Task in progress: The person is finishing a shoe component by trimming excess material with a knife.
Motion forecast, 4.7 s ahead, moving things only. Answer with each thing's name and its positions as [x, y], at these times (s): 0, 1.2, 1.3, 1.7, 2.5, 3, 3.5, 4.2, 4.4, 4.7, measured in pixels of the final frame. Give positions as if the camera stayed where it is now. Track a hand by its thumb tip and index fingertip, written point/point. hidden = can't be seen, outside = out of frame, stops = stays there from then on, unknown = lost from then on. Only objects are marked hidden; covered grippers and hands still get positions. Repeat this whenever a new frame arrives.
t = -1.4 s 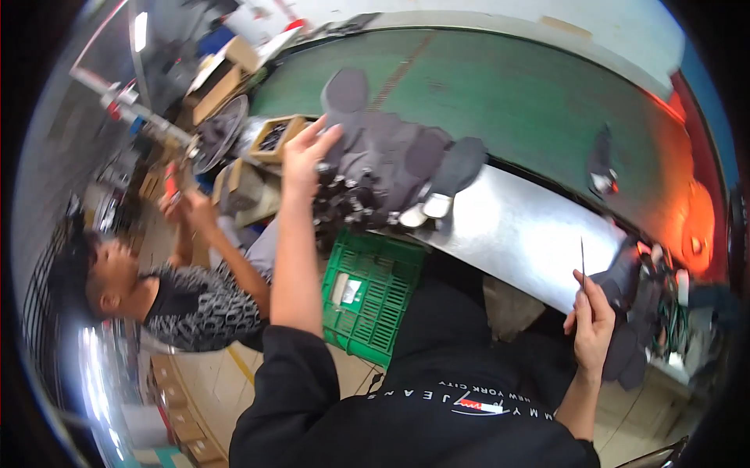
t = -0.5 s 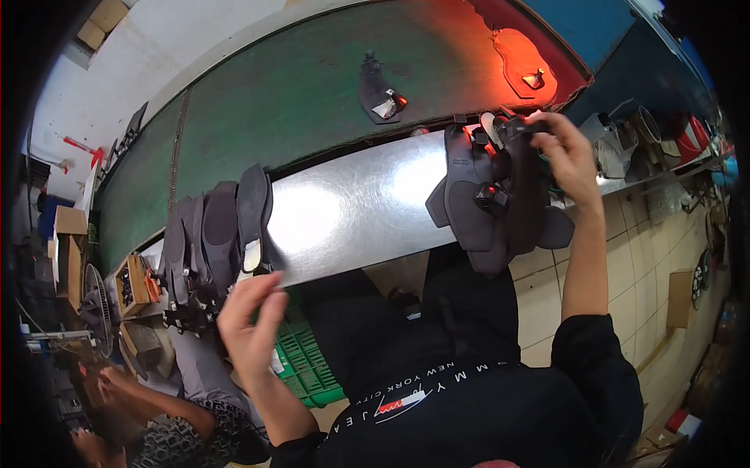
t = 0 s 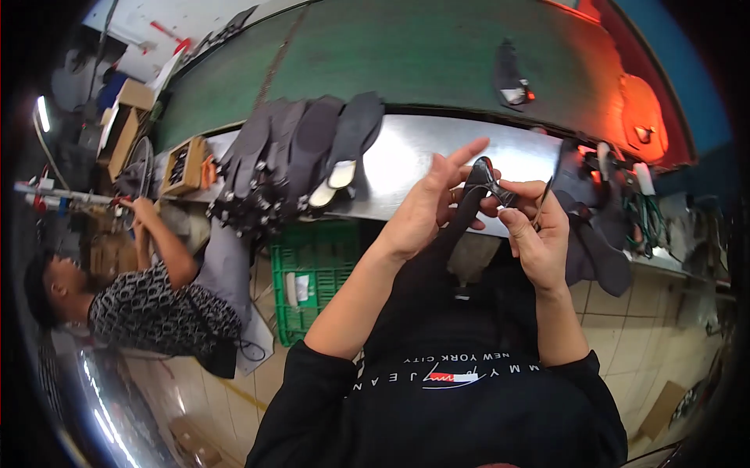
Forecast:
wooden-handled trimming knife: [539, 214] [688, 340] [644, 328] [449, 271] [452, 270] [450, 279] [455, 267] [511, 245] [507, 214] hidden
gray heeled shoe sole: [459, 225] [396, 291] [412, 289] [418, 303] [425, 315] [418, 312] [420, 310] [310, 209] [179, 152] [247, 155]
left hand: [433, 149]/[479, 144] [398, 216]/[441, 228] [411, 211]/[453, 222] [395, 222]/[447, 240] [415, 238]/[446, 263] [402, 234]/[442, 260] [418, 231]/[452, 254] [249, 196]/[239, 183] [186, 182]/[173, 182] [253, 180]/[240, 181]
right hand: [502, 213]/[499, 189] [714, 341]/[691, 330] unknown

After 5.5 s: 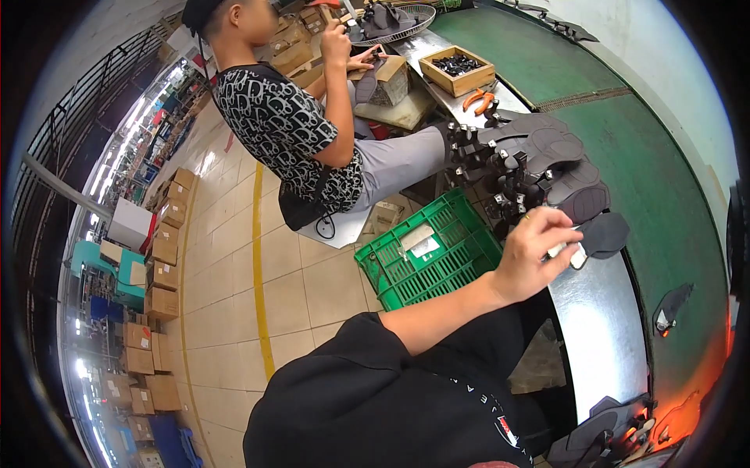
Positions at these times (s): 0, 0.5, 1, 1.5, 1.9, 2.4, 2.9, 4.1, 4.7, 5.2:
wooden-handled trimming knife: hidden hidden hidden [578, 371] [540, 386] [556, 387] [589, 428] [609, 378] [613, 384] [616, 391]
gray heeled shoe sole: hidden hidden hidden [502, 374] [489, 370] [504, 376] [562, 121] hidden hidden hidden
gray square-toed shoe sole: [671, 309] [671, 309] [671, 309] [671, 309] [671, 309] [671, 309] [671, 309] [678, 300] [611, 395] [581, 397]
small black shoe heel: [664, 323] [664, 323] [664, 323] [664, 323] [664, 323] [664, 323] [664, 323] [671, 291] [585, 352] [555, 349]
left hand: [576, 250]/[579, 237] [578, 337]/[582, 332] [584, 434]/[646, 380] [539, 396]/[575, 363] [533, 382]/[532, 364] [545, 379]/[548, 376] [504, 80]/[499, 81] [669, 298]/[674, 279] [583, 347]/[588, 339] [556, 342]/[566, 337]

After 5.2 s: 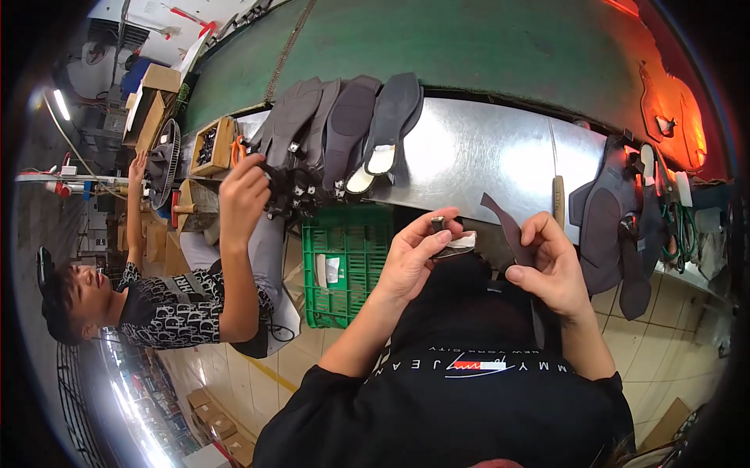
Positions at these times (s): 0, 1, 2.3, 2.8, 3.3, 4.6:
gray square-toed shoe sole: [518, 243] [487, 260] [479, 266] [483, 269] [484, 275] [491, 275]
small black shoe heel: [452, 236] [444, 251] [441, 253] [444, 256] [450, 266] [471, 263]
left hand: [445, 233]/[455, 214] [436, 252]/[441, 235] [440, 270]/[442, 243] [442, 274]/[446, 247] [444, 279]/[451, 255] [454, 270]/[471, 241]
right hand: [511, 270]/[526, 240] [492, 281]/[491, 238] [487, 288]/[482, 250] [490, 289]/[483, 248] [490, 293]/[482, 257] [490, 278]/[486, 269]

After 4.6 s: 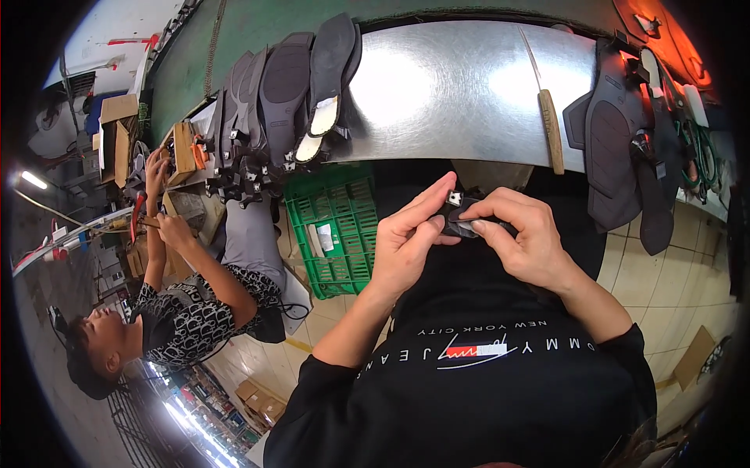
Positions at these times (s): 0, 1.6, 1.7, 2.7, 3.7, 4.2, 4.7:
wooden-handled trimming knife: [546, 102] [546, 102] [546, 102] [546, 102] [546, 102] [529, 94] [460, 220]
gray square-toed shoe sole: [480, 222] [487, 219] [486, 220] [508, 236] [448, 233] [416, 126] [468, 140]
small black shoe heel: [455, 211] [452, 205] [451, 206] [451, 244] [369, 240] [383, 205] [418, 216]
left hand: [438, 221]/[451, 183] [441, 218]/[458, 182] [441, 218]/[458, 182] [448, 223]/[465, 220] [366, 215]/[385, 208] [370, 179]/[385, 173] [410, 178]/[424, 180]
right hand: [481, 225]/[475, 216] [481, 242]/[478, 232] [480, 244]/[477, 234] [478, 237]/[494, 231] [469, 194]/[477, 189] [540, 111]/[522, 85] [462, 221]/[447, 186]

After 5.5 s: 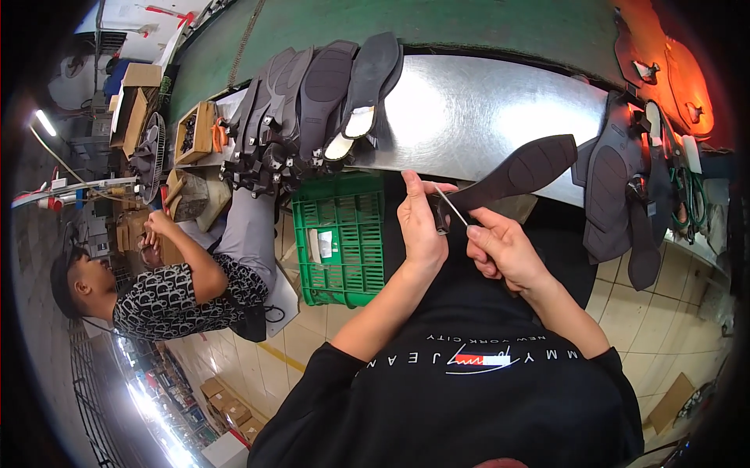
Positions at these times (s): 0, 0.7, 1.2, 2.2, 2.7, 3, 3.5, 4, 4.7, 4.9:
wooden-handled trimming knife: [471, 230] [468, 236] [471, 216] [464, 240] [476, 217] [482, 229] [540, 139] [572, 108] [631, 137] [631, 137]
gray square-toed shoe sole: [506, 179] [484, 208] [401, 125] [445, 143] [460, 139] [440, 129] [254, 104] [310, 49] stops
small black shoe heel: [441, 215] [420, 221] [438, 217] [445, 228] [461, 211] [462, 212] hidden hidden hidden hidden
gray heeled shoe sole: [642, 240] [642, 240] [642, 240] [642, 240] [642, 240] [642, 240] [642, 240] [642, 240] [626, 221] [586, 254]
left hand: [402, 174]/[451, 193] [348, 208]/[437, 196] [396, 169]/[436, 176] [408, 162]/[447, 184] [449, 163]/[475, 164] [451, 150]/[470, 151] [236, 136]/[235, 141] [395, 89]/[393, 71] [561, 162]/[559, 122] [599, 260]/[568, 65]
right hand: [469, 229]/[456, 209] [467, 242]/[465, 231] [476, 219]/[478, 217] [457, 258]/[472, 257] [463, 225]/[462, 195] [465, 233]/[462, 207] [540, 146]/[534, 126] [558, 123]/[564, 93] [632, 164]/[647, 153] [603, 164]/[618, 145]

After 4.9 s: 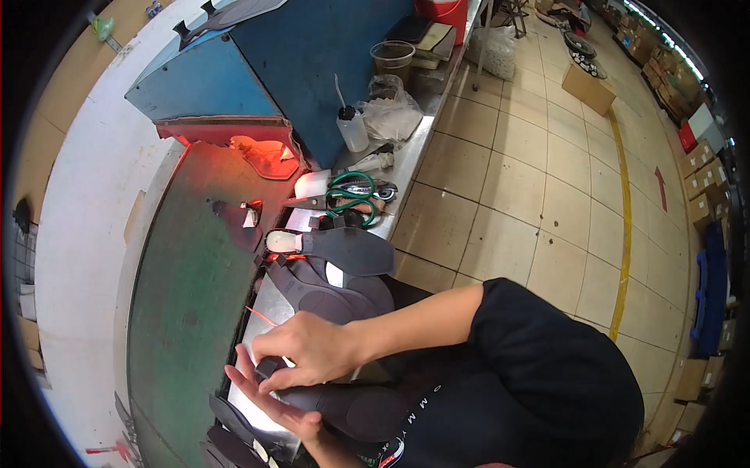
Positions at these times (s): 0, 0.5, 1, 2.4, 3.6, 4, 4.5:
wooden-handled trimming knife: [272, 323] [272, 323] [278, 334] [342, 406] [334, 404] [342, 410] [336, 419]
gray heeled shoe sole: [334, 404] [307, 410] [356, 447] [360, 436] [347, 423] [346, 427] [343, 433]
left hand: [320, 420]/[225, 366] [312, 406]/[270, 385] [373, 439]/[352, 422] [354, 431]/[332, 398] [273, 405]/[261, 389] [277, 401]/[266, 383] [272, 407]/[257, 390]
right hand: [273, 388]/[265, 364] [263, 367]/[253, 349] [283, 341]/[272, 331] [348, 405]/[318, 401] [343, 430]/[337, 420] [341, 437]/[333, 426] [342, 441]/[332, 428]

